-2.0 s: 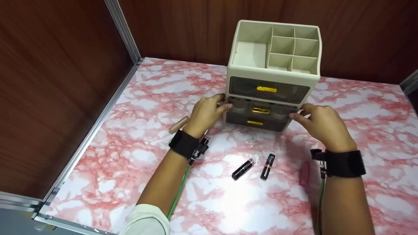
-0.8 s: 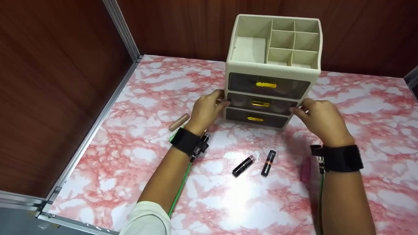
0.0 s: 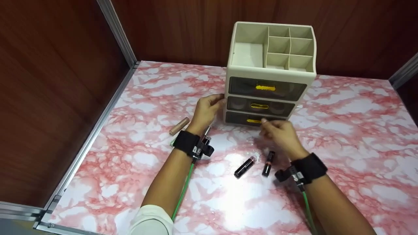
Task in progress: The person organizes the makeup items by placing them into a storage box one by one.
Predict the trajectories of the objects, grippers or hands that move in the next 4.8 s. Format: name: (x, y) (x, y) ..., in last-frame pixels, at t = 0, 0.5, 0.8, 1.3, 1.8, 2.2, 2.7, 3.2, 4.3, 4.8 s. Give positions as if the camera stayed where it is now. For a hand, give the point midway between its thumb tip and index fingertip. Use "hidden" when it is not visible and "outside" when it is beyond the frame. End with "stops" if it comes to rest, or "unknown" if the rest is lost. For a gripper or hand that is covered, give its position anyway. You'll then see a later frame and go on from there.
clear smoky drawer with gold handle: (255, 120) (254, 120) (254, 124) (253, 132) (253, 137) stops
black lipstick with copper band: (268, 164) (268, 164) (268, 164) (268, 164) (268, 164) (268, 164) (268, 164) (268, 164) (258, 184) (259, 186)
right hand: (266, 121) (261, 121) (261, 126) (261, 140) (260, 149) (260, 153) (262, 155) (286, 160) (268, 177) (262, 178)

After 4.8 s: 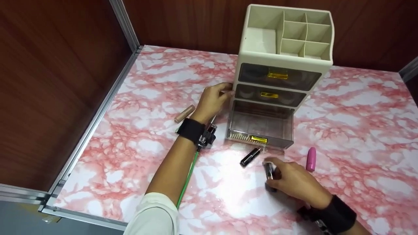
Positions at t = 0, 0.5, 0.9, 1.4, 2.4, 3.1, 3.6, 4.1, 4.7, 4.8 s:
black lipstick with copper band: (270, 175) (274, 169) (275, 159) (279, 157) (261, 135) (244, 119) (241, 119) (235, 120) stops
right hand: (268, 168) (275, 167) (275, 155) (284, 147) (268, 133) (249, 113) (244, 113) (239, 115) stops

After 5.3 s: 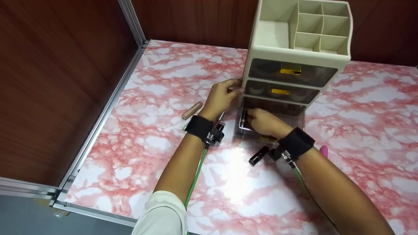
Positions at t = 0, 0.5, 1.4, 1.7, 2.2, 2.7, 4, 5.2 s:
black lipstick with clear tip: (259, 155) (259, 155) (257, 157) (257, 157) (259, 162) (253, 158) (257, 120) (249, 119)
right hand: (251, 118) (257, 112) (258, 151) (256, 153) (255, 161) (251, 157) (259, 113) (251, 115)

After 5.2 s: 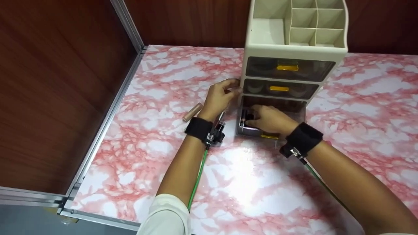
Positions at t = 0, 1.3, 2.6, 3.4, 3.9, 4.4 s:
pink lip balm tube: (323, 151) (323, 151) (323, 151) (316, 135) (323, 120) (269, 119)
right hand: (251, 114) (329, 130) (313, 91) (311, 112) (316, 108) (272, 108)

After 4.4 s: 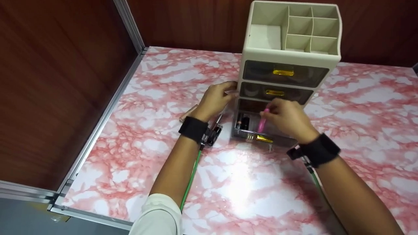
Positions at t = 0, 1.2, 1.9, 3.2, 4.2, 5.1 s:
pink lip balm tube: (263, 121) (253, 123) (255, 125) stops
glossy black lipstick: (216, 134) (216, 134) (216, 134) (216, 134) (218, 136) (267, 117)
left hand: (242, 87) (241, 88) (241, 88) (236, 112) (225, 130) (278, 106)
right hand: (267, 111) (258, 118) (343, 82) (306, 103) stops

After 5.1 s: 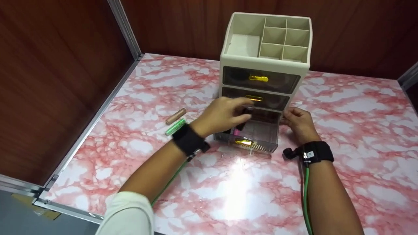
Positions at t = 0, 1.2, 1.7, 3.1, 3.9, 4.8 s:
glossy black lipstick: (244, 119) (242, 128) (243, 127) (241, 130) stops
green lip balm tube: (175, 127) (175, 127) (175, 127) hidden (182, 122) (183, 124)
left hand: (254, 109) (246, 126) (246, 130) (217, 117) (188, 116) (187, 120)

